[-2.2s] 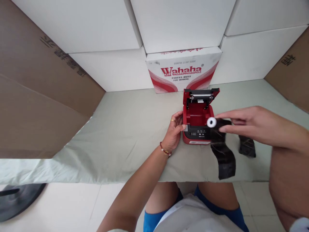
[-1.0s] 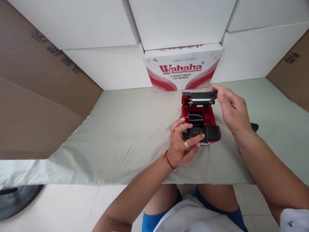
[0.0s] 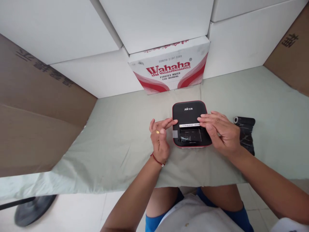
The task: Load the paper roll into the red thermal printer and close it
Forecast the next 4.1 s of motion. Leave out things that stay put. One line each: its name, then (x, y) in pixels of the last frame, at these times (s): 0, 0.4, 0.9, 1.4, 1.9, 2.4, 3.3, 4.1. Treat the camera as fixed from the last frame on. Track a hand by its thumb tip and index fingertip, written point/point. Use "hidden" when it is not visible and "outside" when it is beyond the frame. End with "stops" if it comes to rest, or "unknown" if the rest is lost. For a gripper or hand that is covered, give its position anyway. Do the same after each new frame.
black paper roll with long tail: (187, 123) (187, 123) (187, 123) (188, 121) (190, 123) (217, 152) stops
black paper roll with short tail: (245, 124) (245, 124) (245, 124) (245, 124) (245, 124) (245, 124) (246, 131) (253, 122)
left hand: (162, 130)/(173, 120) (172, 131)/(167, 113) (176, 131)/(166, 108) (176, 131)/(174, 112) stops
right hand: (207, 124)/(197, 127) (205, 149)/(194, 143) (200, 148)/(193, 145) (192, 118)/(191, 121) (195, 122)/(193, 118) (229, 135)/(224, 132) (246, 134)/(233, 126) (247, 125)/(239, 116)

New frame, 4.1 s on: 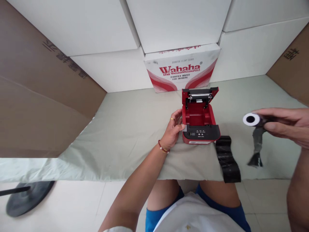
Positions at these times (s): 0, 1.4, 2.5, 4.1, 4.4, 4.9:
black paper roll with short tail: (257, 120) (195, 118) hidden (193, 118) (232, 116) (253, 135)
left hand: (185, 125)/(182, 110) (199, 146)/(208, 138) (177, 127)/(182, 117) (179, 115)/(177, 113) (181, 122)/(171, 114) (178, 119)/(175, 118)
right hand: (251, 123)/(243, 117) (225, 80)/(221, 76) (214, 124)/(206, 123) (189, 116)/(191, 115) (227, 123)/(226, 115) (224, 136)/(220, 132)

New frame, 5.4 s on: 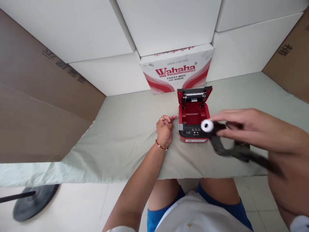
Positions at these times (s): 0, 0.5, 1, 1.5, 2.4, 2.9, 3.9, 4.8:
black paper roll with long tail: (205, 127) (191, 116) (193, 117) (193, 117) (193, 117) (193, 117) (231, 131) (221, 141)
black paper roll with short tail: (249, 132) (249, 132) (249, 132) (249, 132) (249, 132) (249, 132) (249, 132) (209, 121)
left hand: (175, 124)/(168, 122) (190, 142)/(193, 133) (195, 139)/(198, 135) (188, 139)/(187, 122) (180, 123)/(168, 105) (181, 125)/(176, 110) (180, 123)/(178, 112) (172, 113)/(176, 117)

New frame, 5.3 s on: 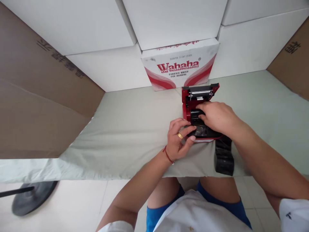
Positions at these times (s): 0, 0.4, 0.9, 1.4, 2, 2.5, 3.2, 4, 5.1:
black paper roll with short tail: (197, 116) (197, 119) (198, 120) (198, 120) (198, 120) (198, 120) (195, 118) (196, 114) (245, 136)
left hand: (193, 137)/(196, 127) (199, 142)/(205, 132) (200, 143)/(209, 137) (187, 134)/(185, 117) (185, 124)/(178, 111) (189, 125)/(175, 103) (186, 126)/(183, 109) stops
right hand: (201, 114)/(196, 109) (200, 108)/(195, 108) (223, 103)/(213, 99) (219, 122)/(211, 121) (214, 141)/(203, 132) (214, 142)/(206, 134) (200, 115)/(197, 114) (202, 111)/(195, 107) (245, 132)/(238, 130)

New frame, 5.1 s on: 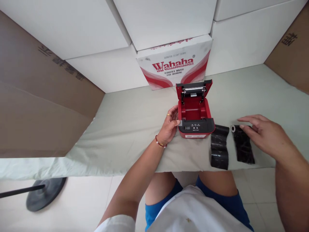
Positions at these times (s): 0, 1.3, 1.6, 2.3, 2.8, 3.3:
black paper roll with long tail: (220, 135) (191, 112) (219, 139) stops
left hand: (180, 121)/(179, 107) (184, 130)/(188, 119) (188, 132)/(192, 125) (188, 138)/(188, 121) (171, 121)/(177, 111) (179, 121)/(168, 103)
right hand: (239, 126)/(233, 125) (195, 109)/(191, 107) (201, 94)/(197, 97) (212, 115)/(201, 112) (211, 114)/(201, 114) (206, 135)/(198, 133)

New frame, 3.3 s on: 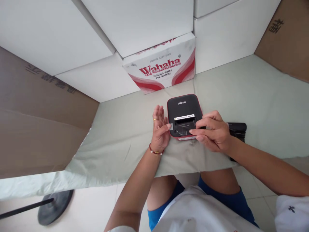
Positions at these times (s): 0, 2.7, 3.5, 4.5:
black paper roll with short tail: (237, 129) (200, 122) (185, 110) (182, 115)
left hand: (171, 124)/(159, 106) (172, 124)/(169, 110) (180, 135)/(181, 126) (183, 137)/(187, 129)
right hand: (197, 136)/(189, 134) (197, 122)/(192, 116) (188, 106)/(186, 100) (195, 86)/(190, 80)

